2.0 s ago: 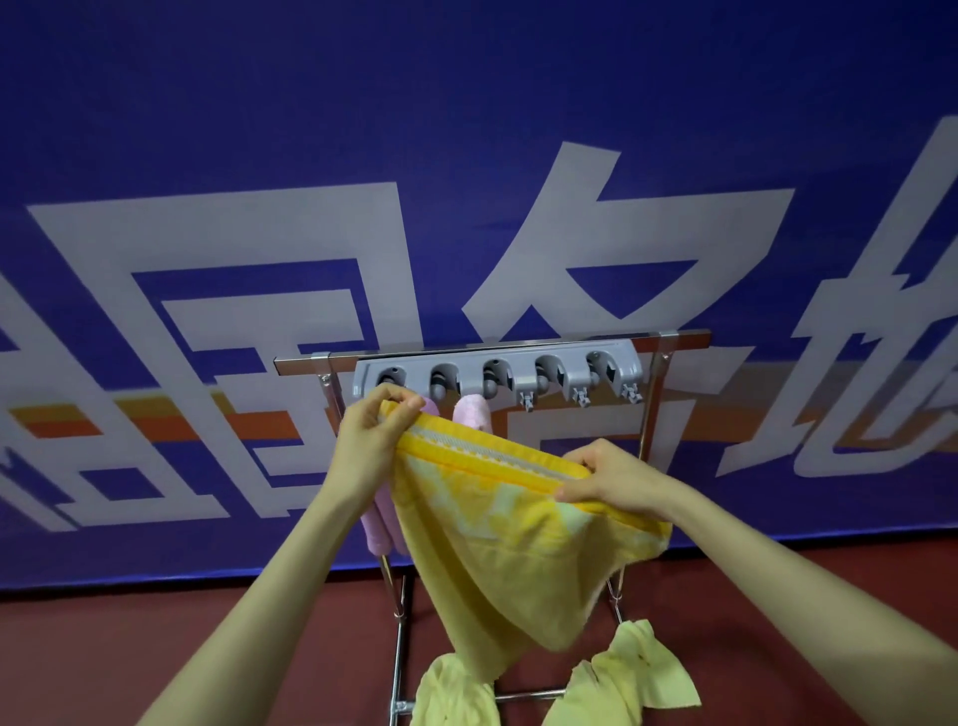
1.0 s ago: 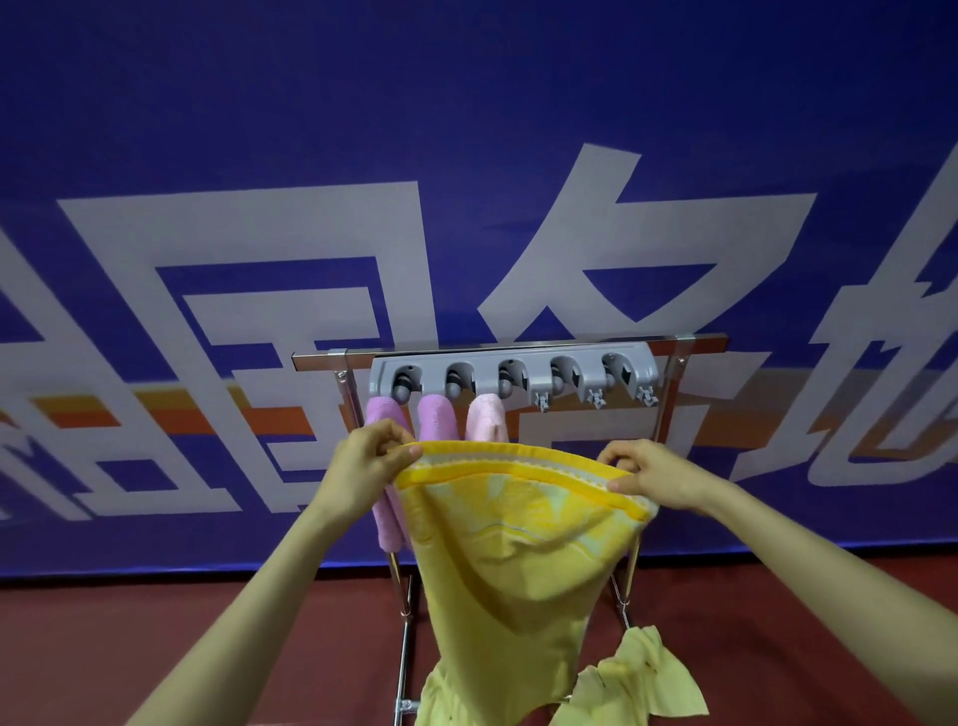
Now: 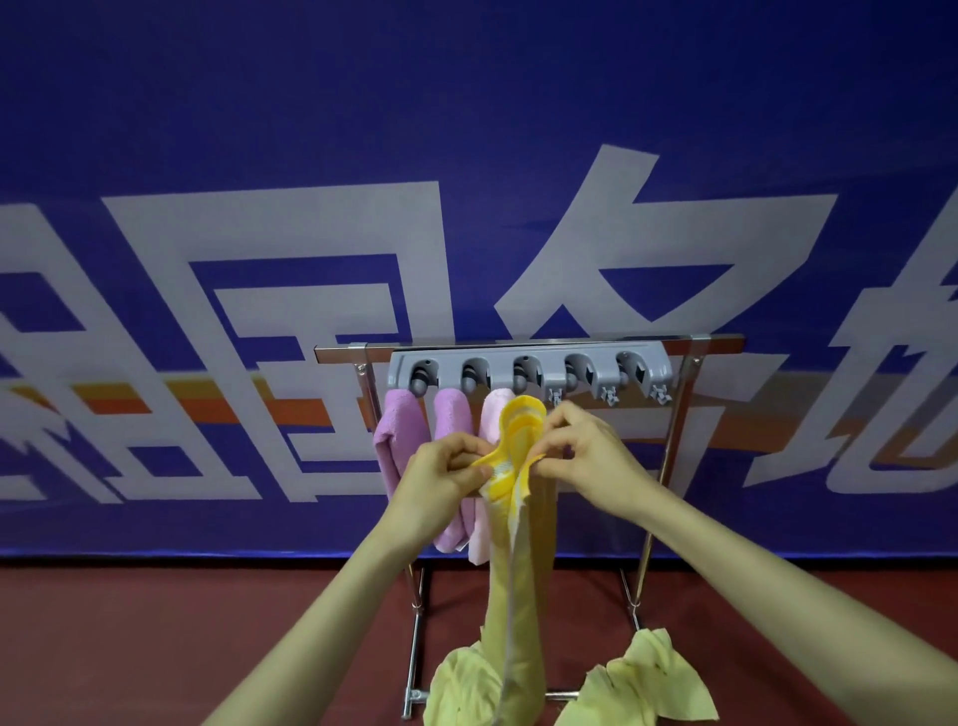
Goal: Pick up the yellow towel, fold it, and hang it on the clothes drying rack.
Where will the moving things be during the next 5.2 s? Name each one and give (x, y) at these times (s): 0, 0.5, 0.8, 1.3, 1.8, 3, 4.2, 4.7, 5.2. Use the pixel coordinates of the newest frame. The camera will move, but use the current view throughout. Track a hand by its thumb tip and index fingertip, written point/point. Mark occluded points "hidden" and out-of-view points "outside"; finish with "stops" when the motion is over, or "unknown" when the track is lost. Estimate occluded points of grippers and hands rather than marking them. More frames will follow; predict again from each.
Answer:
bright yellow towel with patterned border: (518, 561) (506, 576) (500, 575) (473, 554) (473, 540) (501, 554) (502, 547) (498, 522) (499, 519)
left hand: (488, 468)/(496, 461) (491, 464)/(488, 448) (466, 459)/(476, 442) (440, 433)/(458, 419) (425, 426)/(444, 409) (444, 447)/(460, 449) (495, 424)/(487, 415) (489, 425)/(500, 427) (513, 465)/(518, 461)
right hand: (527, 470)/(525, 467) (500, 461)/(506, 458) (486, 458)/(497, 453) (534, 463)/(546, 462) (540, 434)/(553, 453) (557, 475)/(527, 480) (513, 424)/(515, 399) (502, 398)/(496, 386) (514, 366)/(504, 353)

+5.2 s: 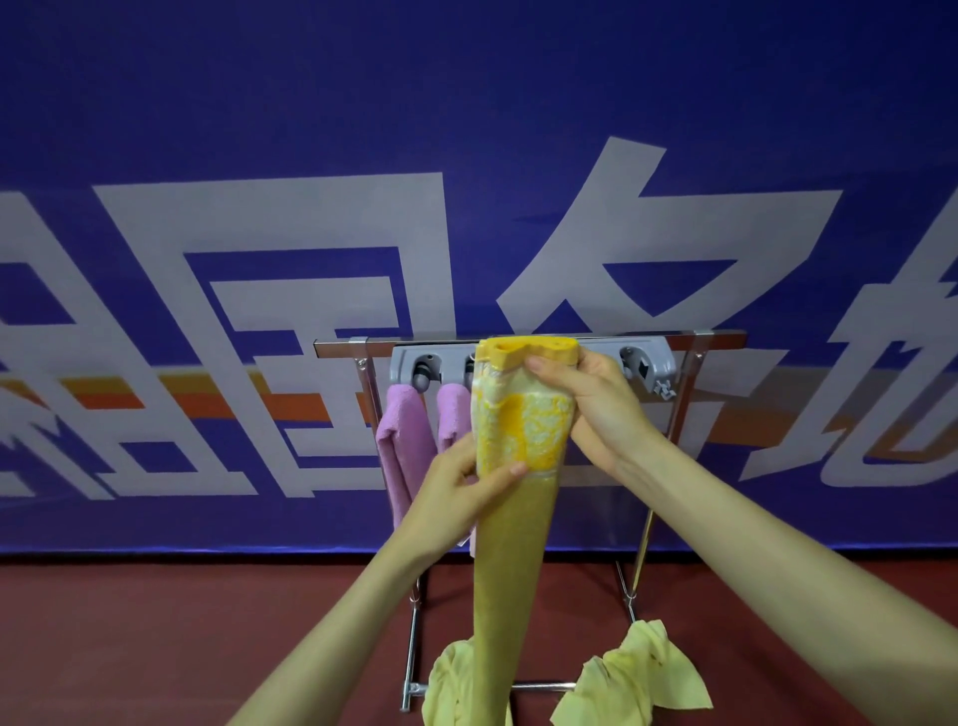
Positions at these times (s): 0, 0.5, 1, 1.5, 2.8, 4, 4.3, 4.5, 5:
bright yellow towel with patterned border: (512, 516) (545, 467) (559, 479) (513, 527) (575, 492) (614, 503) (606, 498) (599, 480) (595, 466)
left hand: (525, 462)/(529, 458) (531, 543)/(522, 547) (520, 511)/(530, 495) (511, 432)/(515, 421) (549, 596)/(560, 566) (607, 466)/(586, 421) (593, 454)/(595, 422) (558, 451)/(580, 429) (559, 409)/(572, 398)
right hand: (527, 362)/(516, 348) (589, 282)/(588, 274) (633, 276)/(620, 276) (556, 471)/(532, 444) (596, 356)/(581, 334) (607, 391)/(582, 388) (627, 413)/(610, 400) (632, 409)/(614, 412) (609, 421)/(599, 377)

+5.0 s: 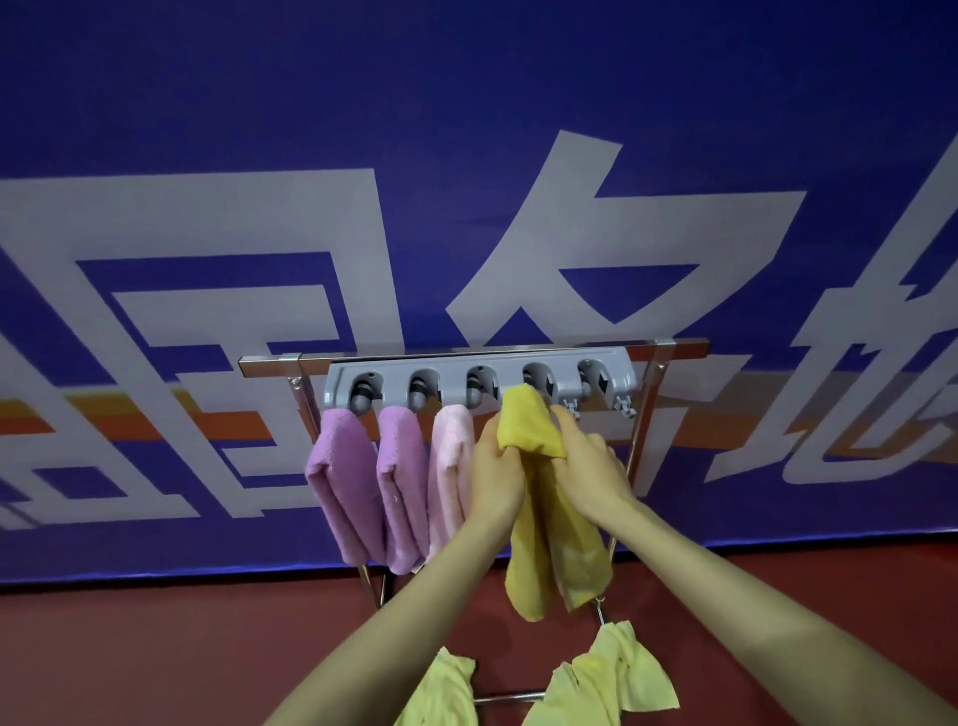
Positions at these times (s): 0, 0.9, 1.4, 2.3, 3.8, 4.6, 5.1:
bright yellow towel with patterned border: (546, 501) (515, 486) (518, 459) stops
plain pale yellow towel: (445, 695) (445, 695) (445, 695) (445, 695) (440, 719) (470, 719) (484, 693)
left hand: (507, 437)/(523, 422) (491, 503)/(496, 491) (414, 504)/(431, 501) (425, 528)/(451, 528) (445, 724)/outside (460, 685)/(458, 693) (457, 652)/(456, 661)
right hand: (562, 448)/(552, 398) (538, 496)/(535, 497) (498, 511)/(480, 516) (540, 515)/(521, 522) (492, 724)/(488, 721) (485, 712)/(490, 707) (500, 658)/(498, 666)

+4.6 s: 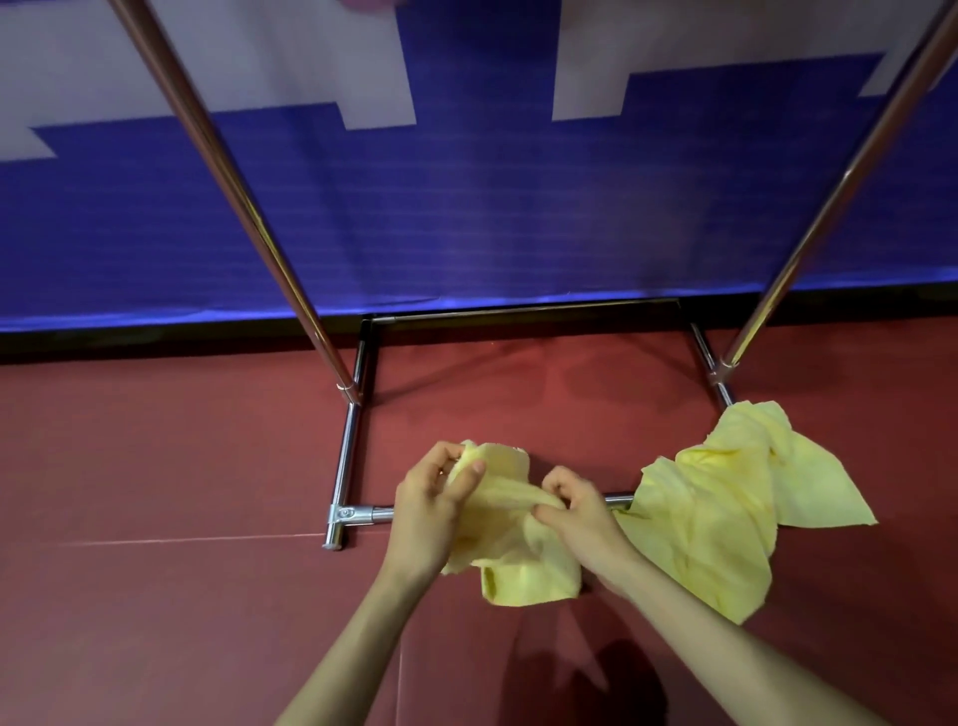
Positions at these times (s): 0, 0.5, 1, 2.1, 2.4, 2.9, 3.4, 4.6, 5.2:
left hand: (483, 459)/(478, 474) (455, 171)/(453, 210) unknown
right hand: (536, 515)/(549, 507) (660, 258)/(663, 273) unknown

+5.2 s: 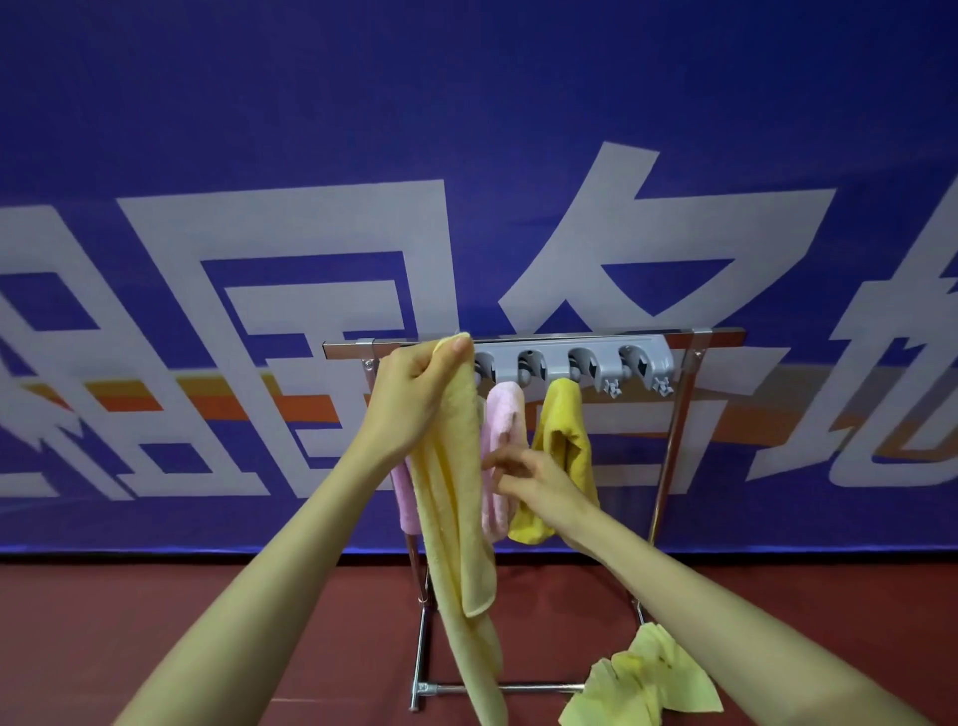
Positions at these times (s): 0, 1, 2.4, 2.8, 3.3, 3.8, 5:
plain pale yellow towel: (455, 516) (458, 514) (512, 561) (522, 578) (504, 554) (479, 518) (518, 545)
left hand: (462, 335)/(457, 386) (359, 346)/(380, 371) (500, 444)/(527, 436) (498, 468)/(514, 456) (467, 434)/(484, 446) (436, 418)/(439, 436) (471, 429)/(478, 439)
right hand: (493, 484)/(478, 470) (551, 505)/(563, 498) (515, 443)/(529, 446) (499, 452)/(513, 457) (525, 481)/(581, 483) (554, 452)/(563, 463) (575, 488)/(544, 450)

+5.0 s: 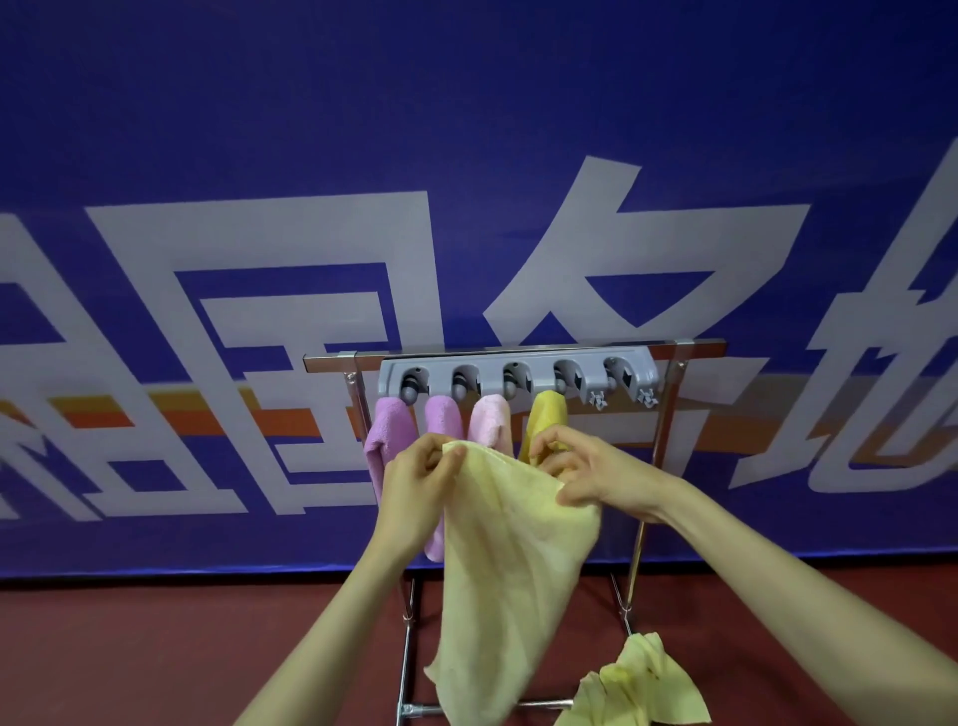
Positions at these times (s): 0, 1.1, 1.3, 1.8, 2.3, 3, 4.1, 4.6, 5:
plain pale yellow towel: (506, 566) (500, 554) (497, 551) (519, 561) (531, 554) (516, 563) (546, 475) (561, 453) (547, 453)
left hand: (457, 445)/(464, 455) (479, 436)/(486, 445) (472, 430)/(481, 441) (489, 433)/(493, 447) (497, 439)/(502, 434) (502, 443)/(495, 451) (549, 497)/(552, 503) (558, 587)/(554, 560) (540, 544)/(552, 541)
right hand: (563, 505)/(531, 466) (568, 500)/(535, 497) (542, 479)/(531, 475) (514, 437)/(520, 447) (517, 427)/(523, 437) (529, 454)/(558, 467) (529, 321)/(553, 323) (578, 188)/(591, 185) (583, 209)/(601, 211)

